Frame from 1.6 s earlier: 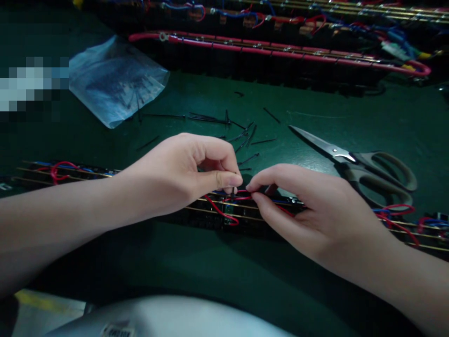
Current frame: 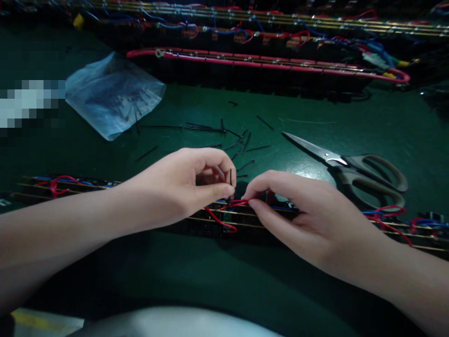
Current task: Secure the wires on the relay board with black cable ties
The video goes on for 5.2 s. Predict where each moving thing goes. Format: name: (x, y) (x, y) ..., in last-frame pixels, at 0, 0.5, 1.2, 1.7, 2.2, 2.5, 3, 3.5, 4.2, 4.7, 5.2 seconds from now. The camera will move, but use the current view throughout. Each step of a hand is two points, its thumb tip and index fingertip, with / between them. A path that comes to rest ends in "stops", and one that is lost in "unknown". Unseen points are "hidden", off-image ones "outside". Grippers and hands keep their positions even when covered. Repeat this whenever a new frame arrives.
black cable tie: (231, 180) (235, 180) (191, 163) (248, 189) (256, 189) (268, 187) (281, 193) (286, 199) (267, 211) (255, 219) hidden
looped red wire: (239, 202) (238, 204) (239, 201) (242, 200) (246, 197) (247, 197) (243, 196) (243, 196) (243, 196) (249, 197) (247, 198)
left hand: (235, 188)/(232, 190) (232, 173)/(231, 181) (198, 145)/(196, 152) (228, 183)/(233, 192) (234, 194)/(242, 194) (236, 192)/(240, 192) (234, 229)/(180, 232) (236, 219)/(188, 231) (214, 220)/(230, 235) (219, 224)/(213, 236) (221, 221)/(236, 229)
right hand: (254, 199)/(246, 205) (255, 202)/(245, 211) (254, 198)/(247, 208) (252, 198)/(251, 206) (262, 187)/(252, 197) (273, 183)/(265, 196) (303, 183)/(320, 203) (300, 192)/(318, 212) (263, 202)/(268, 216) (258, 200)/(261, 215) (255, 198)/(259, 214)

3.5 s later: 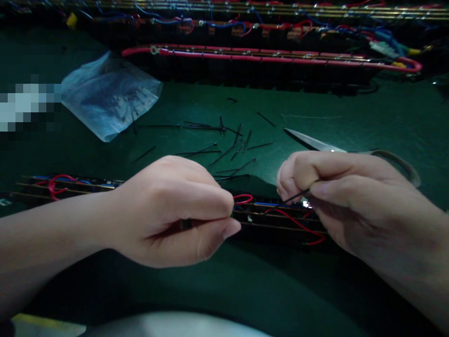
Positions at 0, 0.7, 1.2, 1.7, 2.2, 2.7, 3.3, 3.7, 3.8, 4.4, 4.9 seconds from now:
black cable tie: (289, 199) (270, 213) (257, 222) hidden hidden hidden (256, 183) stops
left hand: (236, 223)/(185, 236) (214, 223)/(230, 238) (220, 226)/(213, 239) (221, 224)/(237, 232) (226, 249)/(269, 236) (220, 245)/(251, 241) (224, 228)/(246, 236) (225, 229)/(239, 237) (226, 230)/(238, 238) (224, 232)/(238, 239) (222, 235)/(240, 240)
right hand: (304, 192)/(325, 214) (265, 203)/(270, 218) (260, 201)/(263, 217) (256, 199)/(261, 215) (259, 198)/(259, 214) (259, 200)/(259, 216) (257, 201)/(254, 215) (255, 201)/(254, 215) (255, 201)/(253, 215) (254, 202)/(253, 214) (256, 200)/(259, 212)

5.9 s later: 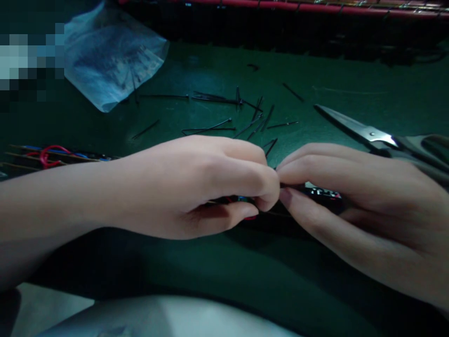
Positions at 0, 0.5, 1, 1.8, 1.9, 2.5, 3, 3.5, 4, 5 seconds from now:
left hand: (244, 196)/(259, 213) (246, 194)/(263, 207) (247, 192)/(265, 203) (246, 194)/(264, 202) (245, 194)/(264, 202) (246, 194)/(263, 202) (244, 194)/(261, 207) (245, 195)/(260, 207) (247, 197)/(258, 207) (251, 197)/(259, 200)

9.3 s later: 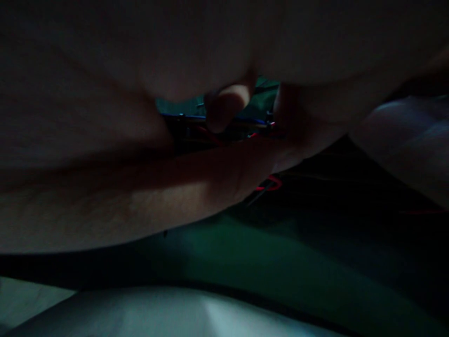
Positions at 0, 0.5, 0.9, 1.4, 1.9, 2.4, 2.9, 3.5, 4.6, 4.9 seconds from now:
black cable tie: hidden hidden hidden hidden (314, 127) (298, 136) (302, 134) hidden hidden hidden
black cable tie: hidden hidden hidden hidden hidden (258, 73) (262, 72) (274, 73) (269, 85) (266, 83)
looped red wire: hidden hidden hidden (303, 125) hidden (287, 126) (292, 122) hidden hidden hidden

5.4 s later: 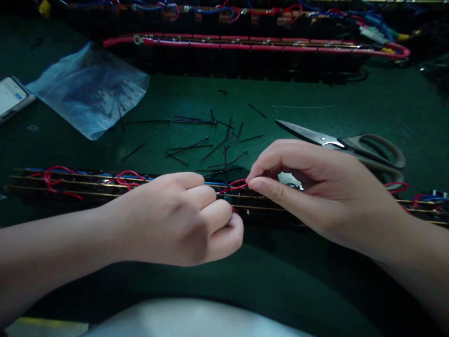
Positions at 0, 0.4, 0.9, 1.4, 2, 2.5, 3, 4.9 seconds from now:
left hand: (220, 215)/(225, 217) (220, 214)/(227, 217) (220, 214)/(227, 217) (224, 215)/(224, 217) (225, 214)/(220, 215) (226, 215)/(226, 218) (225, 214)/(224, 220) (184, 248)/(222, 223)
right hand: (247, 179)/(253, 186) (257, 161)/(265, 169) (246, 180)/(250, 186) (244, 179)/(248, 185) (246, 183)/(247, 189) (248, 184)/(248, 192) (252, 186)/(249, 193) unknown

